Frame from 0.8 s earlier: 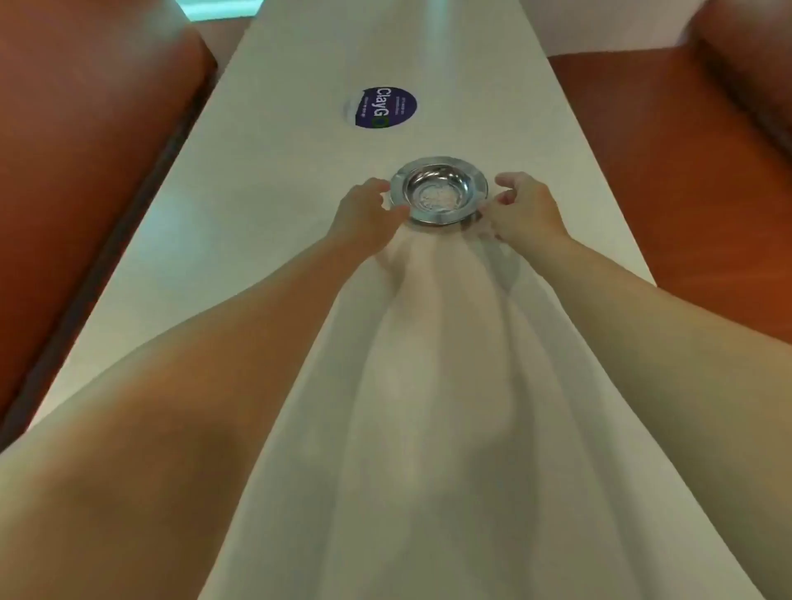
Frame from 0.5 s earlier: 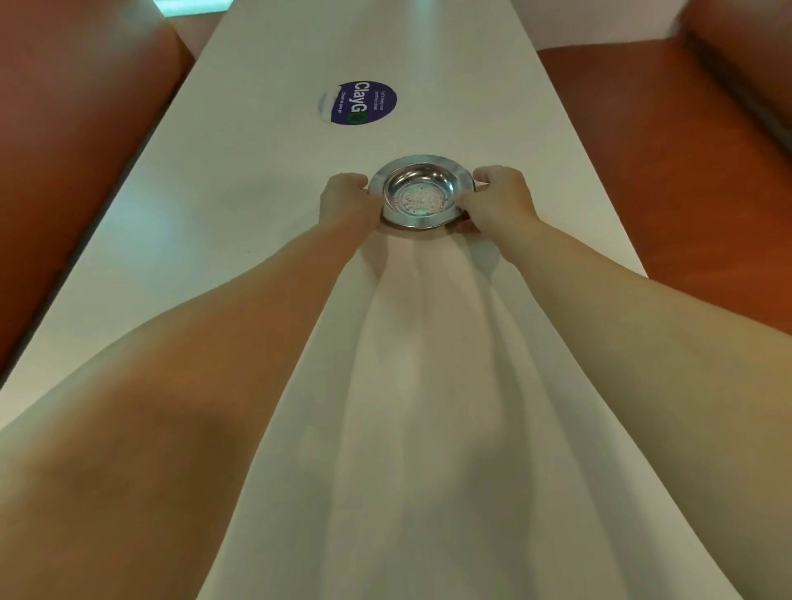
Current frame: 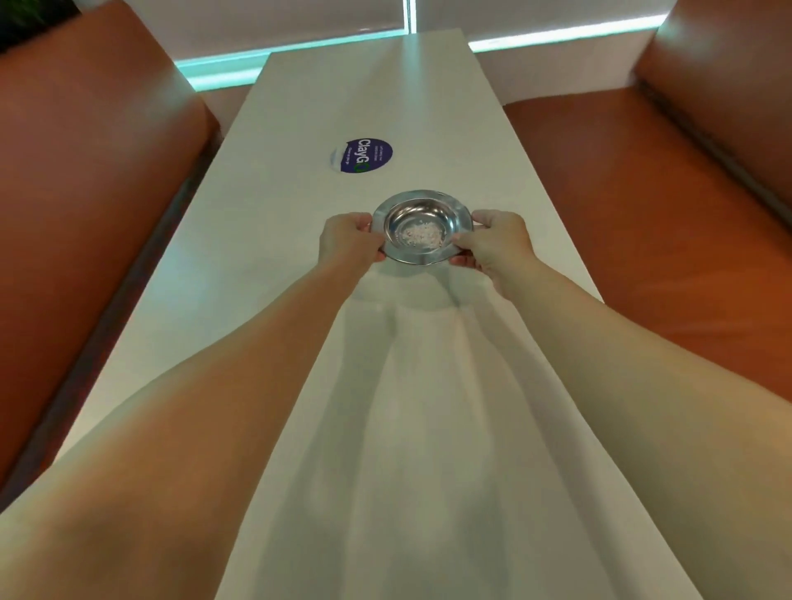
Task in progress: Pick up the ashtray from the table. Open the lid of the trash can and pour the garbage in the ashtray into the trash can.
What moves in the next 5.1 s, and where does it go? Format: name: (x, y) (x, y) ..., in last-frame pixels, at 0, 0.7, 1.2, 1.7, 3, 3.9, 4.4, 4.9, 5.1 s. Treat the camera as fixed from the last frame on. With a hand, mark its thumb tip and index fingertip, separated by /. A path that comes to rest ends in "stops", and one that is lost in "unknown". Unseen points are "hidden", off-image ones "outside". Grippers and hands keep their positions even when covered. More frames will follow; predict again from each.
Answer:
round metal ashtray: (422, 228) outside outside outside (615, 538) (595, 518) (604, 513) (627, 539) (632, 530)
white trash can swing lid: hidden (610, 512) (610, 512) (610, 512) (610, 512) (607, 475) (607, 474) (601, 470) (597, 470)
left hand: (377, 238)/(382, 237) outside/(658, 556) outside outside (589, 491)/(559, 442) (584, 492)/(570, 469) (585, 493)/(573, 473) (582, 485)/(560, 457) (578, 485)/(560, 454)
right hand: (450, 244)/(463, 223) outside unknown

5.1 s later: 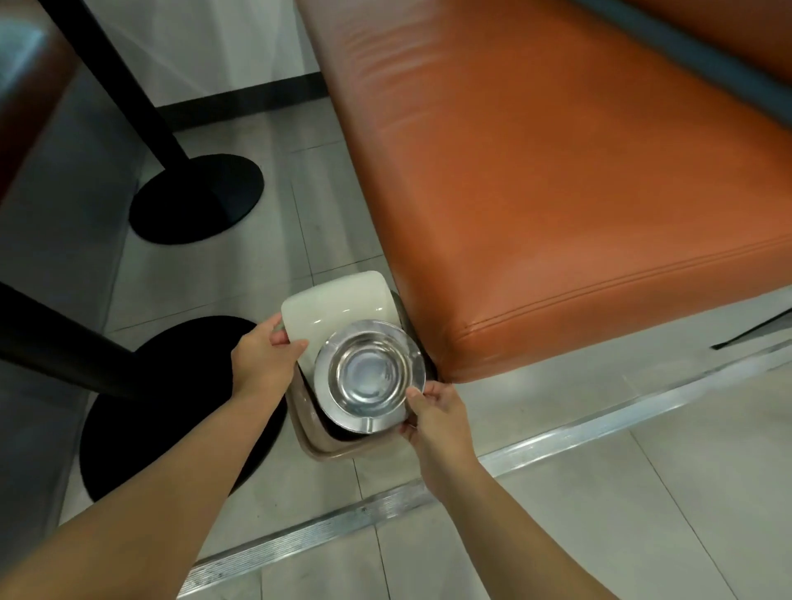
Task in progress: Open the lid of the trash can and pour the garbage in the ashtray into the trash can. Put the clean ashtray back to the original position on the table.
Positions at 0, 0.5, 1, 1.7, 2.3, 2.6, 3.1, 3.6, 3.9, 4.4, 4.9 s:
round metal ashtray: (369, 376) (360, 364) hidden hidden hidden hidden outside outside outside outside outside
white trash can swing lid: (339, 315) (369, 372) (369, 372) (369, 372) hidden hidden hidden hidden hidden hidden hidden
left hand: (303, 338)/(282, 304) (288, 338)/(313, 347) unknown
right hand: (406, 387)/(411, 390) (407, 372)/(406, 370) unknown

